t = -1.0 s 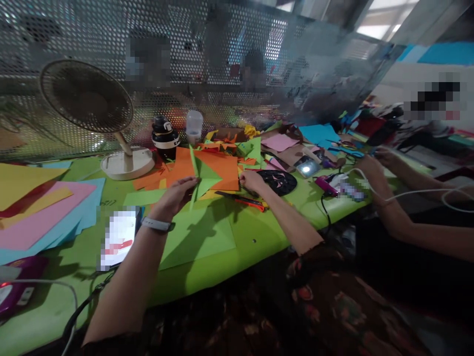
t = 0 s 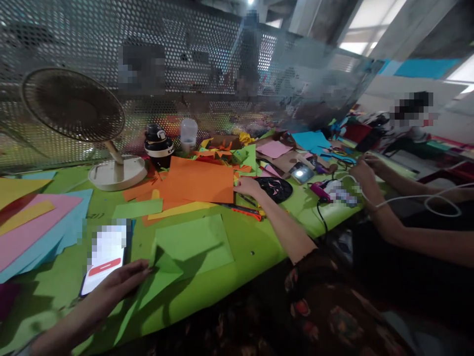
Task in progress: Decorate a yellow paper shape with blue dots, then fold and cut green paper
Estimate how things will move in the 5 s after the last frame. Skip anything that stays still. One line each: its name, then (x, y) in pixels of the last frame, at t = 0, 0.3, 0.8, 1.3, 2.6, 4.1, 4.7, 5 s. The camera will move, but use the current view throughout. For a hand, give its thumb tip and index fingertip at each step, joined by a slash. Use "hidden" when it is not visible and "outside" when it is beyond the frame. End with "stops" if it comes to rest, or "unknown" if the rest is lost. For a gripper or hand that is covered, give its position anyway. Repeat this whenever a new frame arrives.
folded green paper: (200, 241) (196, 249) (214, 242) (210, 241) (192, 232) (185, 235) (190, 218) (171, 207)
black-handled scissors: hidden hidden hidden hidden (222, 171) (202, 209) (205, 205) (204, 226)
large orange paper sheet: (201, 181) (199, 182) (192, 177) (182, 191) stops
right hand: (234, 189)/(238, 190) (230, 187)/(236, 188) (231, 167)/(232, 163) (244, 157)/(242, 153) (224, 178)/(225, 175) (194, 224)/(204, 208) (197, 214)/(207, 203) (194, 234)/(203, 233)

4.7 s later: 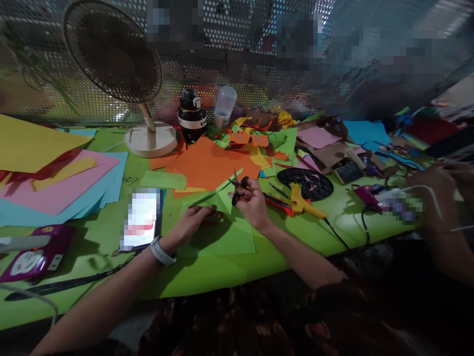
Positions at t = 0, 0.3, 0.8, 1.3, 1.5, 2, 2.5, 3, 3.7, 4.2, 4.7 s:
folded green paper: (221, 198) (203, 183) (193, 179) (199, 182) stops
black-handled scissors: (238, 187) (235, 209) (231, 218) (227, 216) stops
left hand: (216, 205)/(220, 213) (197, 193)/(197, 203) (189, 190)/(187, 204) (195, 193)/(194, 205) stops
right hand: (229, 195)/(240, 185) (225, 215)/(232, 215) (222, 226)/(230, 225) stops

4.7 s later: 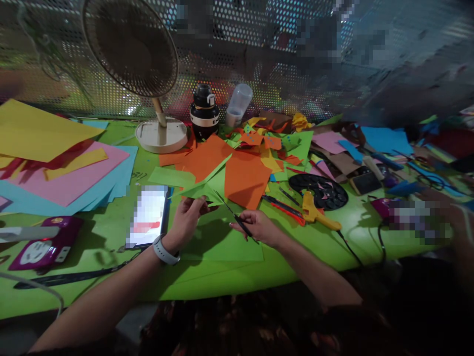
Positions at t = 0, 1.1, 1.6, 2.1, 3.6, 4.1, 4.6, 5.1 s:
black-handled scissors: (236, 217) (234, 215) (235, 216) (234, 215) (234, 215) (234, 215) (235, 215) (254, 191)
left hand: (207, 196)/(206, 209) (205, 195)/(203, 211) (207, 199)/(207, 213) (211, 200)/(210, 215) (214, 203)/(211, 219) (214, 204)/(211, 219) (213, 204)/(210, 219) (209, 196)/(205, 207)
right hand: (230, 230)/(239, 228) (230, 230)/(238, 228) (228, 229)/(239, 228) (229, 227)/(238, 228) (229, 228)/(237, 229) (229, 227)/(239, 228) (230, 227)/(239, 227) (255, 202)/(260, 202)

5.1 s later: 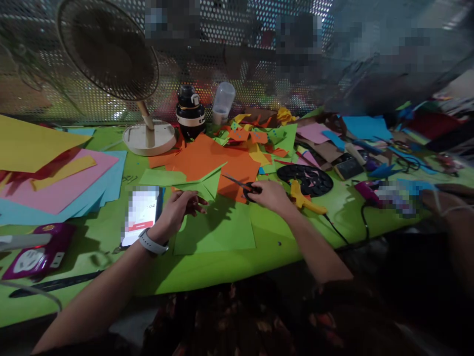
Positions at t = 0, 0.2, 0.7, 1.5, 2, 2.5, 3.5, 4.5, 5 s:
folded green paper: (205, 184) (210, 188) (215, 199) (216, 209) (215, 210) stops
left hand: (199, 192)/(195, 202) (203, 195)/(199, 206) (205, 205)/(203, 218) (208, 214)/(202, 231) (207, 213)/(209, 211) (205, 211)/(208, 212) (207, 230)/(215, 223) (216, 235)/(218, 223) (223, 239)/(216, 227)
right hand: (245, 195)/(250, 195) (246, 190)/(250, 184) (248, 191)/(251, 186) (229, 213)/(225, 214) (226, 214)/(225, 214) (222, 212)/(226, 212) stops

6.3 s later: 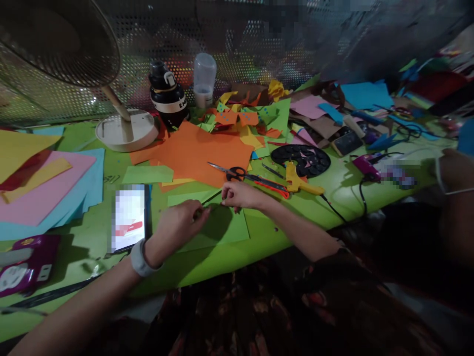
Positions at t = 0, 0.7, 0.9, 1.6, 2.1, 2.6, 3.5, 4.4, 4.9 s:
left hand: (212, 213)/(203, 218) (219, 207)/(208, 228) (217, 210)/(206, 231) (195, 209)/(193, 202) (198, 199)/(199, 201) (199, 197)/(201, 199) (203, 213)/(208, 209) (201, 217)/(216, 209) (201, 217)/(216, 209)
right hand: (222, 205)/(224, 200) (222, 205)/(225, 201) (221, 205)/(225, 202) (223, 205)/(225, 202) (218, 210)/(212, 205) (213, 206)/(216, 205) (216, 202)/(215, 200) stops

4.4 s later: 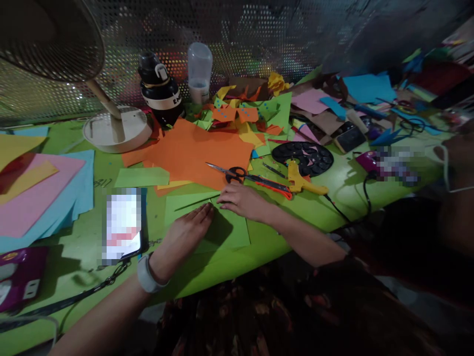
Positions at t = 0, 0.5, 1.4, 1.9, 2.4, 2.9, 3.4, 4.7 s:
folded green paper: (208, 204) (208, 203) (207, 205) (209, 206) (206, 208) (209, 206) (205, 209) (209, 190)
left hand: (199, 222)/(216, 213) (199, 222)/(215, 212) (198, 223)/(209, 217) (198, 221)/(209, 213) (199, 219)/(197, 221) (216, 212)/(201, 230) (202, 211)/(189, 223) (206, 200)/(207, 191)
right hand: (220, 207)/(216, 205) (222, 205)/(215, 204) (216, 207)/(221, 205) (216, 211)/(224, 214) (219, 212)/(225, 214) (218, 211)/(224, 214) (217, 212)/(225, 213) (220, 203)/(210, 204)

